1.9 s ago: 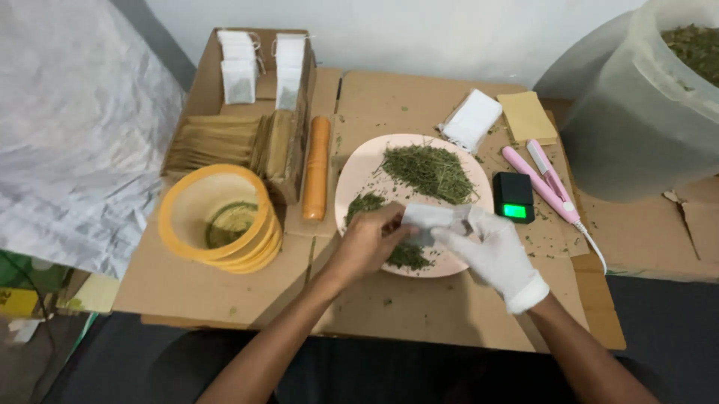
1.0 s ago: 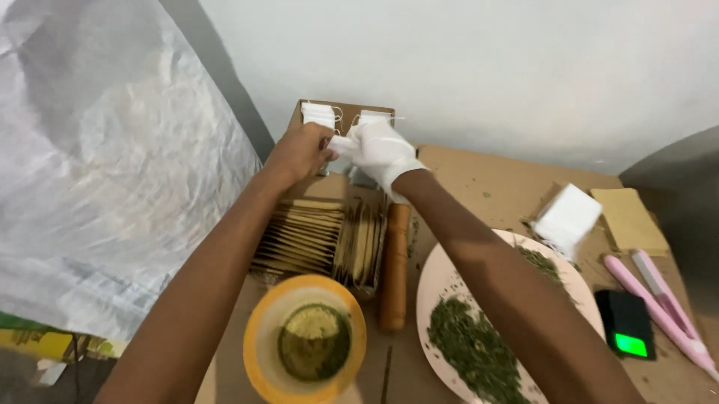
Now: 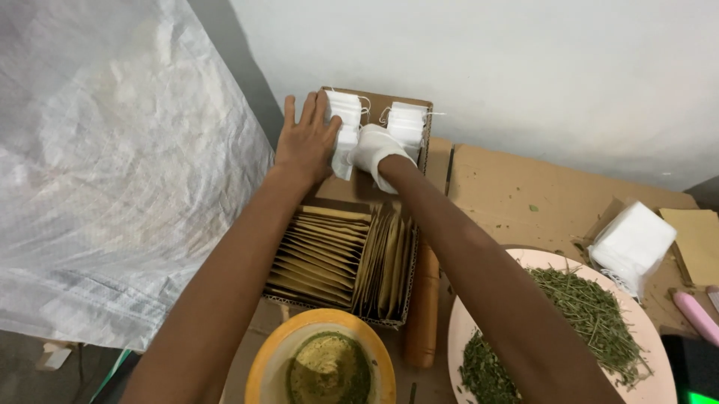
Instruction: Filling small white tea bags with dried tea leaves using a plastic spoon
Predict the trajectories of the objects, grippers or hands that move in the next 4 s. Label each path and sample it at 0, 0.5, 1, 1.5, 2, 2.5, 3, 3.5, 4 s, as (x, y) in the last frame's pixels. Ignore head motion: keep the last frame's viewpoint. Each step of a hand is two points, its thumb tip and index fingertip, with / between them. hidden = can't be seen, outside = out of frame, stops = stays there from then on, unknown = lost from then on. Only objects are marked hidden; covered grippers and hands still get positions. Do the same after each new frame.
filled white tea bag: (344, 155) (343, 140) (342, 135) (343, 133) (337, 132) (339, 132) (340, 135) (339, 135) (366, 143)
left hand: (328, 169)/(331, 124) (334, 161)/(322, 90) (332, 154)/(328, 100) (332, 147)/(325, 95) (328, 145)/(320, 83) (333, 150)/(322, 87) (328, 147)/(322, 91) (326, 148)/(323, 92) (360, 116)/(339, 82)
right hand: (349, 159)/(358, 156) (355, 132)/(357, 132) (350, 136)/(354, 133) (349, 134)/(360, 106) (334, 119)/(337, 124) (348, 142)/(356, 136) (347, 150)/(358, 141) (351, 145)/(357, 137) (411, 164)/(422, 155)

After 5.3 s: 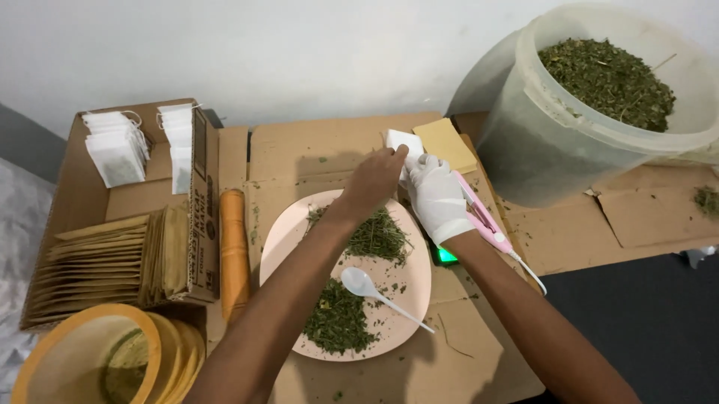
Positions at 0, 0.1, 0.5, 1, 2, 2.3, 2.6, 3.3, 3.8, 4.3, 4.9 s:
white drawstring tea bag: (404, 145) (407, 147) (408, 153) (413, 158) (391, 289) (356, 331) (334, 367) (328, 370) (327, 362) stops
left hand: (397, 173)/(401, 162) (400, 175)/(405, 165) (403, 177)/(402, 176) (417, 192)/(420, 178) (406, 266)/(391, 234) (371, 305)/(355, 285) (360, 332)/(349, 306) (339, 319)/(331, 301) (336, 320)/(338, 313) (339, 320)/(339, 317) (355, 339)/(355, 305)
right hand: (407, 182)/(409, 172) (412, 179)/(412, 172) (412, 186)/(421, 170) (414, 185)/(417, 179) (387, 243)/(395, 232) (366, 302)/(372, 287) (352, 321)/(352, 304) (350, 329)/(347, 310) (360, 325)/(352, 311) (351, 347)/(343, 323) (352, 326)/(342, 314)

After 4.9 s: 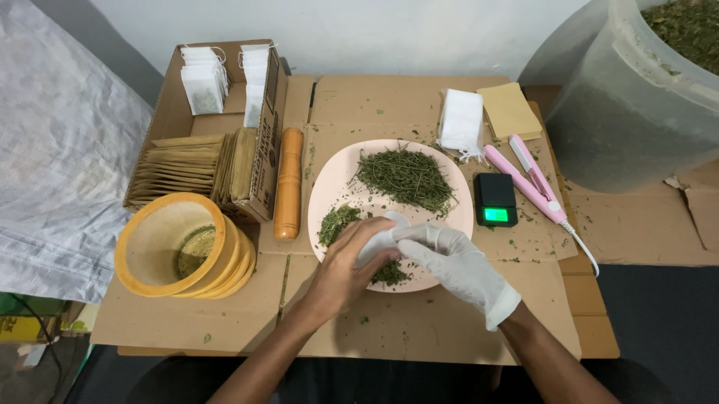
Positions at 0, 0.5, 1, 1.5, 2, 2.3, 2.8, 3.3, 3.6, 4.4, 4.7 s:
white drawstring tea bag: (380, 244) (381, 244) (385, 254) (388, 256) (385, 259) (379, 255) (345, 231) (341, 232) (341, 232) (343, 236) (343, 238)
white plastic spoon: (400, 221) (400, 221) (400, 221) (400, 221) (400, 221) (400, 221) (413, 239) (423, 217) (420, 212) (421, 235) (424, 237)
left hand: (393, 257)/(398, 224) (398, 264)/(394, 215) (399, 274)/(403, 228) (403, 284)/(404, 236) (410, 294)/(401, 240) (403, 276)/(394, 236) (371, 252)/(354, 205) (366, 248)/(350, 211) (365, 249)/(346, 215) (368, 252)/(353, 216) (368, 251)/(353, 216)
right hand: (393, 243)/(383, 234) (394, 257)/(385, 237) (377, 301)/(369, 254) (381, 290)/(371, 251) (389, 283)/(372, 252) (398, 278)/(380, 248) (424, 254)/(427, 247) (437, 239)/(434, 218) (418, 251)/(414, 224) (439, 231)/(427, 229) (437, 231)/(427, 229)

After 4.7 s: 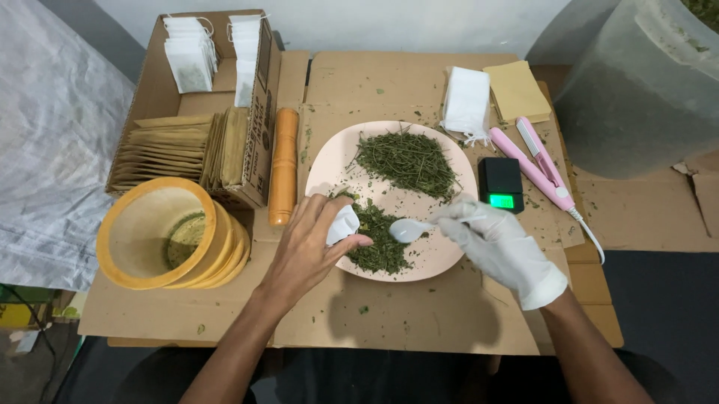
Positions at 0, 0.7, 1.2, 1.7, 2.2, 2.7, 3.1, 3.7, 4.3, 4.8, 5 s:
white drawstring tea bag: (342, 226) (346, 228) (350, 229) (360, 231) (367, 234) (371, 233) (359, 227) (356, 228) (358, 226) (364, 231) (356, 225)
white plastic spoon: (430, 227) (430, 224) (428, 219) (420, 215) (404, 229) (410, 224) (422, 206) (428, 214) (438, 204) (411, 224) (409, 226)
left hand: (368, 240)/(352, 203) (372, 243)/(357, 203) (378, 252)/(356, 209) (388, 257)/(365, 208) (388, 259)/(372, 213) (384, 254)/(376, 203) (375, 246)/(366, 196) (369, 246)/(367, 200) (369, 249)/(364, 201) (379, 254)/(373, 209) (372, 244)/(363, 197)
right hand: (440, 218)/(430, 217) (437, 209)/(439, 223) (442, 206)/(440, 211) (445, 198)/(438, 206) (411, 225)/(402, 231) (423, 221)/(413, 221) (456, 197)/(445, 215) (443, 201)/(435, 201) (469, 187)/(461, 188) (421, 223)/(417, 232) (419, 228)/(406, 222)

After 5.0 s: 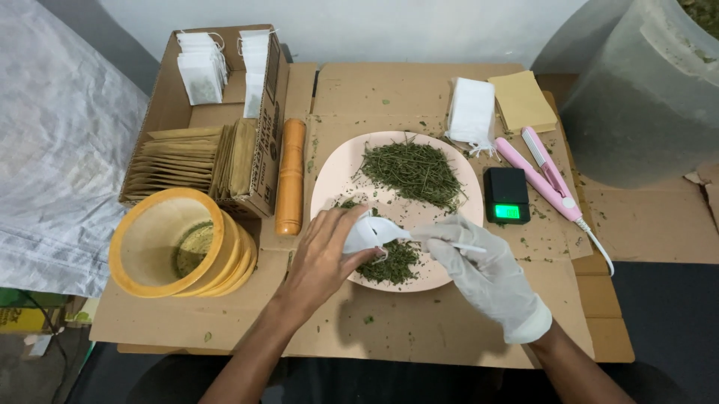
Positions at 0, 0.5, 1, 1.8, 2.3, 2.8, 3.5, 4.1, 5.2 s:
white plastic spoon: (413, 237) (448, 214) (450, 214) (451, 230) (439, 224) (432, 220) (410, 237) (418, 227) (438, 222)
left hand: (378, 253)/(369, 207) (371, 249)/(361, 205) (373, 254)/(363, 207) (372, 253)/(363, 205) (376, 255)/(365, 203) (378, 258)/(369, 213) (376, 251)/(356, 207) (373, 249)/(362, 206) (363, 247)/(357, 206)
right hand: (424, 239)/(411, 233) (473, 193)/(465, 208) (469, 206)/(461, 210) (477, 210)/(469, 216) (463, 205)/(457, 208) (467, 201)/(455, 207) (433, 261)/(423, 240) (441, 238)/(427, 228) (456, 208)/(453, 215)

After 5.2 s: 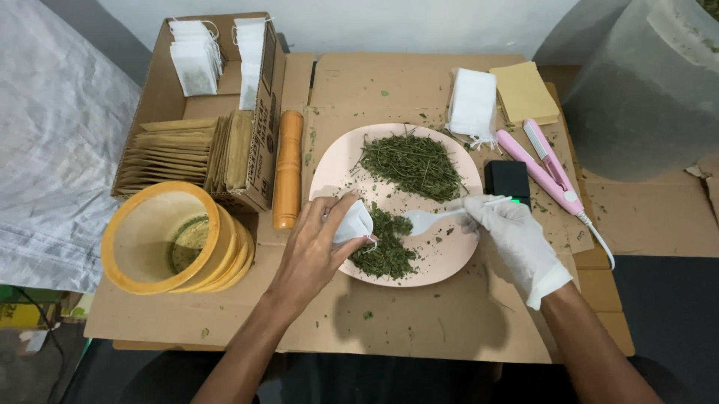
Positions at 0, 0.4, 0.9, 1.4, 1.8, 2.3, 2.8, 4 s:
white drawstring tea bag: (354, 223) (357, 227) (359, 229) (354, 226) (351, 223) (351, 222) (351, 223) (367, 236)
white plastic spoon: (438, 215) (443, 207) (410, 231) (408, 234) (434, 209) (441, 223) (434, 226) (403, 237)
left hand: (363, 241)/(356, 200) (369, 246)/(361, 202) (370, 249)/(364, 205) (374, 244)/(356, 201) (367, 238)/(353, 197) (366, 238)/(352, 197) (368, 240)/(352, 193) (376, 256)/(369, 214)
right hand: (457, 202)/(453, 209) (478, 192)/(468, 197) (421, 231)/(413, 239) (430, 255)/(420, 235) (461, 207)/(444, 205) (451, 210)/(450, 217) (458, 208)/(451, 215) (418, 245)/(403, 240)

